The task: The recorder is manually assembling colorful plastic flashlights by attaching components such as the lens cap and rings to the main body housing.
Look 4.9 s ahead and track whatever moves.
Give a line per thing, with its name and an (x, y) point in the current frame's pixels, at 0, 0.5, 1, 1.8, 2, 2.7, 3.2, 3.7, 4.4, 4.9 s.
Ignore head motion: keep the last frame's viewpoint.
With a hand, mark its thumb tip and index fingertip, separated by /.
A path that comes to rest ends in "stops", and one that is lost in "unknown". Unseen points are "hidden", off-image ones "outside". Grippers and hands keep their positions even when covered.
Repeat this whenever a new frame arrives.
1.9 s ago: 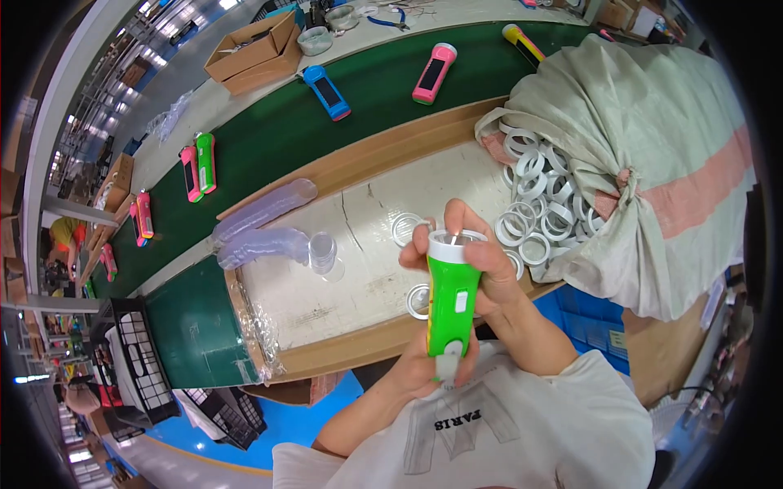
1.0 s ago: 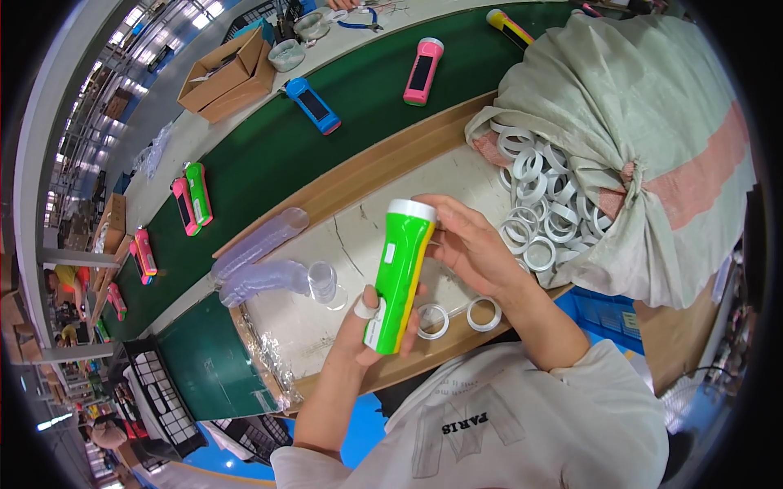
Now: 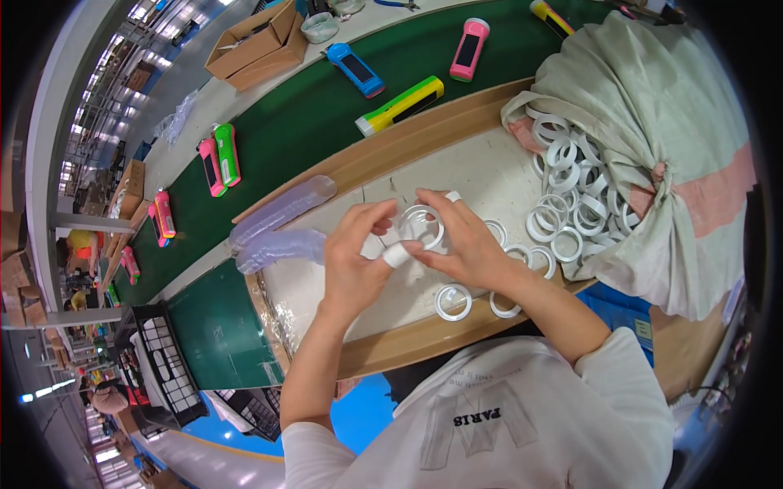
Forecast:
blue and pink flashlight: (356, 70) (363, 62) (352, 129) (389, 266) (406, 282) (453, 274) (463, 243) (439, 256) (456, 319) (471, 345)
white plastic ring: (421, 227) (452, 187) (452, 183) (441, 222) (454, 250) (496, 246) hidden hidden (456, 242) (479, 274)
clear plastic lens: (398, 227) (451, 190) (451, 185) hidden hidden hidden hidden hidden hidden hidden
left hand: (417, 247)/(396, 205) (390, 88)/(382, 77) (301, 192)/(306, 172) (329, 326)/(328, 274) (356, 330)/(359, 280) (409, 323)/(400, 272) (404, 285)/(431, 242) (422, 290)/(410, 248) (409, 337)/(455, 305) (465, 378)/(484, 334)
right hand: (421, 251)/(420, 193) (447, 221)/(452, 160) (444, 215)/(461, 148) (439, 249)/(434, 189) (449, 272)/(433, 202) (478, 251)/(444, 227) (480, 188)/(457, 204) (453, 182)/(437, 201) (469, 226)/(435, 218) (504, 268)/(489, 270)

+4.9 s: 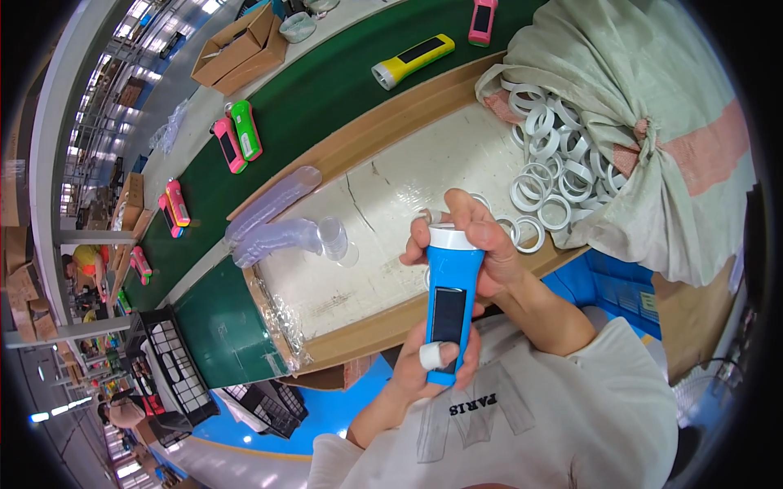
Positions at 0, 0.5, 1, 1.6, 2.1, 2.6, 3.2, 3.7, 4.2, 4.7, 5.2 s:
blue and pink flashlight: (450, 306) (410, 238) (438, 239) (449, 288) (432, 254) (459, 304) (386, 228) (387, 43) stops
green and pink flashlight: (247, 131) (247, 131) (247, 131) (247, 131) (247, 131) (247, 131) (247, 131) (247, 131) (247, 131) (247, 131) (278, 90)
white plastic ring: (455, 237) (417, 174) (439, 180) (461, 248) (437, 194) (464, 230) (393, 160) (357, 30) stops
white plastic ring: hidden hidden hidden hidden hidden (477, 202) (477, 212) (456, 209) (402, 205) (398, 211) (402, 202)
left hand: (456, 348)/(475, 304) (416, 270)/(423, 250) (469, 297)/(450, 264) (468, 322)/(449, 293) (427, 278)/(434, 257) (435, 351)/(477, 336) (374, 242)/(396, 240) (329, 244)/(335, 217) (322, 257)/(327, 231) (315, 246)/(315, 234) (306, 110)/(289, 91)
right hand: (480, 230)/(468, 236) (451, 171)/(436, 171) (442, 191)/(427, 175) (447, 237)/(458, 230) (448, 197)/(429, 191) (492, 233)/(463, 233) (456, 221)/(463, 198) (456, 232)/(461, 210) (413, 231)/(392, 186) (408, 236)/(392, 189) (413, 231)/(395, 178)

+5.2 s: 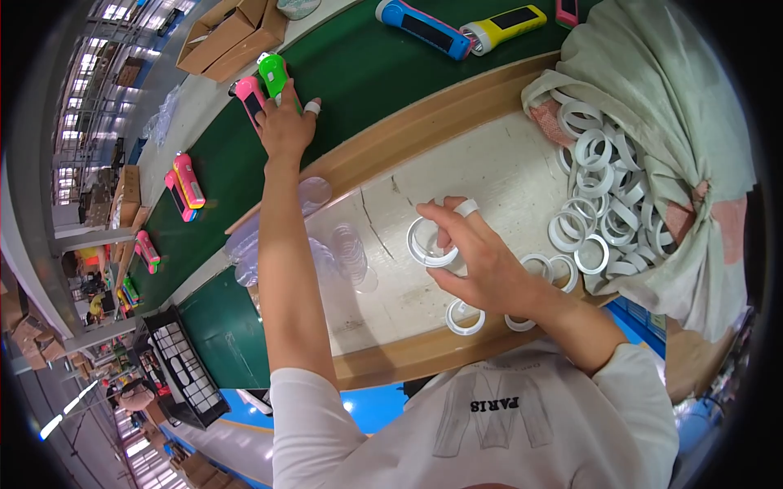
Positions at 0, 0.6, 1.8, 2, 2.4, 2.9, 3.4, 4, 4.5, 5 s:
green and pink flashlight: (276, 79) (303, 213) (402, 408) outside (445, 365) (448, 298) (423, 316) (461, 376) (438, 301) (461, 293)
white plastic ring: (432, 241) (442, 228) (458, 304) (468, 295) (484, 279) (462, 256) (442, 237) (467, 299) (447, 242) (478, 242)
left hand: (311, 101)/(290, 80) (279, 272)/(267, 196) (357, 389)/(357, 351) (392, 420)/(398, 380) (412, 368)/(418, 338) (427, 328)/(432, 290) (379, 316)/(421, 298) (466, 428)/(488, 372) (455, 352)/(442, 310) (476, 342)/(450, 297)
right hand: (441, 270)/(425, 211) (449, 260)/(438, 201) (454, 332)/(431, 275) (460, 433)/(450, 397) (490, 294)/(445, 263) (471, 217)/(452, 240) (466, 248)/(433, 230) (485, 336)/(472, 314) (471, 240)/(459, 232) (478, 273)/(457, 231)

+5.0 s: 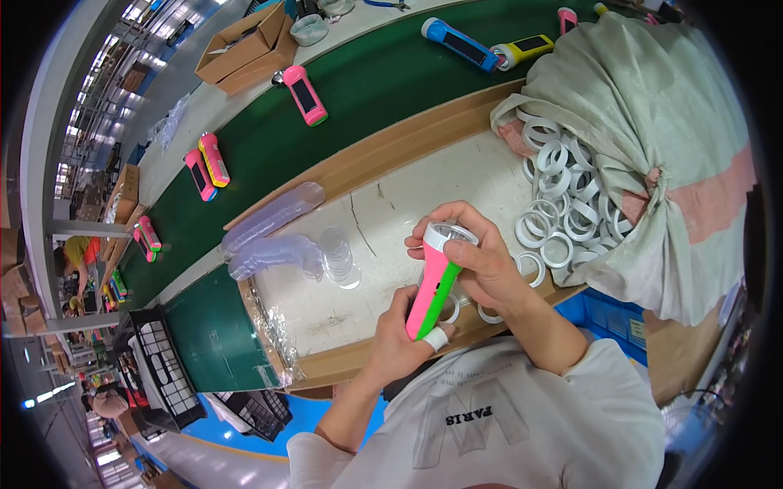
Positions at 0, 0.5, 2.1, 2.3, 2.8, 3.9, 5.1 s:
green and pink flashlight: (436, 284) (450, 310) (486, 61) stops
pink and green flashlight: (305, 95) (305, 95) (305, 95) (305, 95) (305, 95) (305, 95) (397, 250)
white plastic ring: (450, 237) (464, 272) hidden hidden (477, 37) stops
white plastic ring: (448, 307) hidden (431, 243) (432, 242) (433, 222) (443, 195) (448, 223)
clear plastic lens: hidden hidden hidden hidden (358, 229) (443, 208) hidden
left hand: (450, 329)/(426, 290) (456, 360)/(436, 329) (356, 243)/(351, 239) (360, 240)/(355, 235) (356, 234)/(353, 221) (363, 110)/(357, 91) (354, 331)/(351, 282)
right hand: (447, 246)/(430, 218) (459, 311)/(450, 274) (455, 255)/(453, 231) (451, 257)/(459, 240) (439, 253)/(430, 205) (446, 236)/(436, 185) (437, 253)/(434, 196)

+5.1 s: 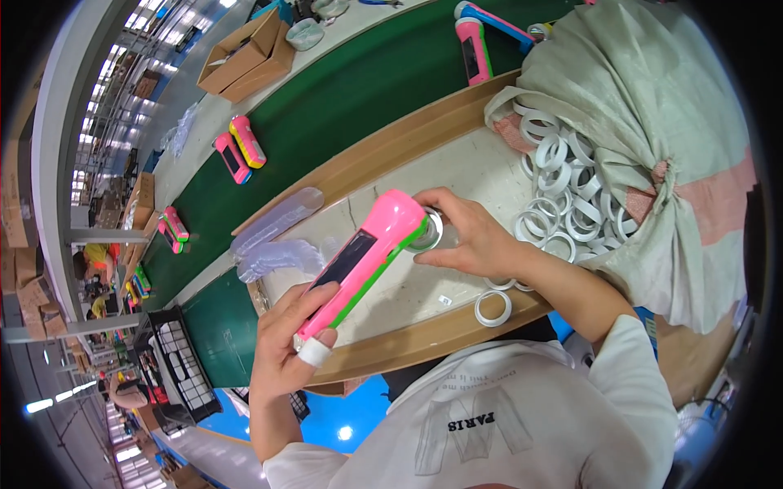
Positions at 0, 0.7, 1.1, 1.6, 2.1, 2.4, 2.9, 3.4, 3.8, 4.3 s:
pink and green flashlight: (363, 263) (367, 309) (364, 323) (396, 357) (398, 348) (407, 286) (405, 284) (438, 358) (429, 297) (410, 307)
white plastic ring: (425, 230) (455, 262) (428, 269) (462, 342) (459, 348) (448, 256) (436, 242) (438, 301) (434, 256) (417, 248)
left hand: (334, 337)/(329, 290) (337, 362)/(332, 317) (343, 375)/(344, 350) (379, 376)/(371, 340) (383, 366)/(383, 319) (378, 329)/(374, 289) (400, 321)/(373, 286) (435, 420)/(463, 382) (441, 346)/(427, 308) (373, 324)/(430, 311)
right hand: (424, 257)/(418, 200) (439, 309)/(406, 232) (427, 320)/(388, 244) (429, 357)/(398, 307) (428, 334)/(414, 299) (432, 219)/(407, 241) (421, 214)/(403, 233) (455, 299)/(433, 277) (450, 247)/(426, 229) (443, 232)/(408, 225)

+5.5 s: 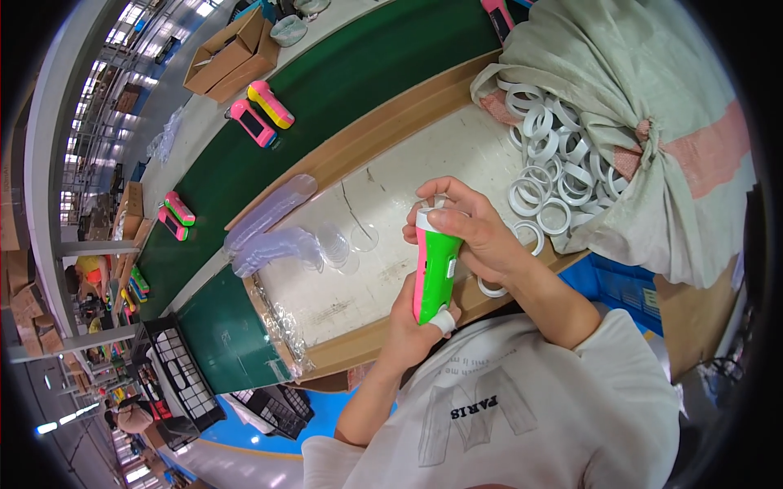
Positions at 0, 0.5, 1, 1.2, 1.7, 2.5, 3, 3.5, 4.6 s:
pink and green flashlight: (436, 269) (335, 137) hidden hidden hidden hidden hidden hidden hidden
pink and yellow flashlight: (270, 105) (270, 105) (270, 105) (270, 105) (270, 105) (280, 83) (307, 197) (326, 266) (361, 281)
white plastic ring: (438, 219) (322, 89) hidden hidden hidden hidden hidden hidden hidden
white plastic ring: (493, 284) (493, 284) (493, 284) (471, 260) (450, 219) (422, 158) (427, 171) (428, 185) (463, 204)
clear plastic lens: hidden hidden (366, 238) (375, 243) (453, 221) (426, 171) (428, 179) (427, 188) hidden
left hand: (456, 312)/(443, 273) (357, 177)/(332, 148) (353, 251)/(364, 229) (364, 246)/(368, 234) (429, 249)/(426, 233) (304, 104)/(296, 93) (266, 277)/(272, 255) (298, 353)/(299, 331) (313, 350)/(315, 307)
right hand: (435, 214)/(420, 200) (447, 275)/(451, 245) (496, 296)/(489, 266) (483, 284)/(473, 252) (454, 250)/(438, 197) (429, 202)/(411, 148) (433, 211)/(411, 158) (432, 220)/(408, 165) (451, 236)/(435, 181)

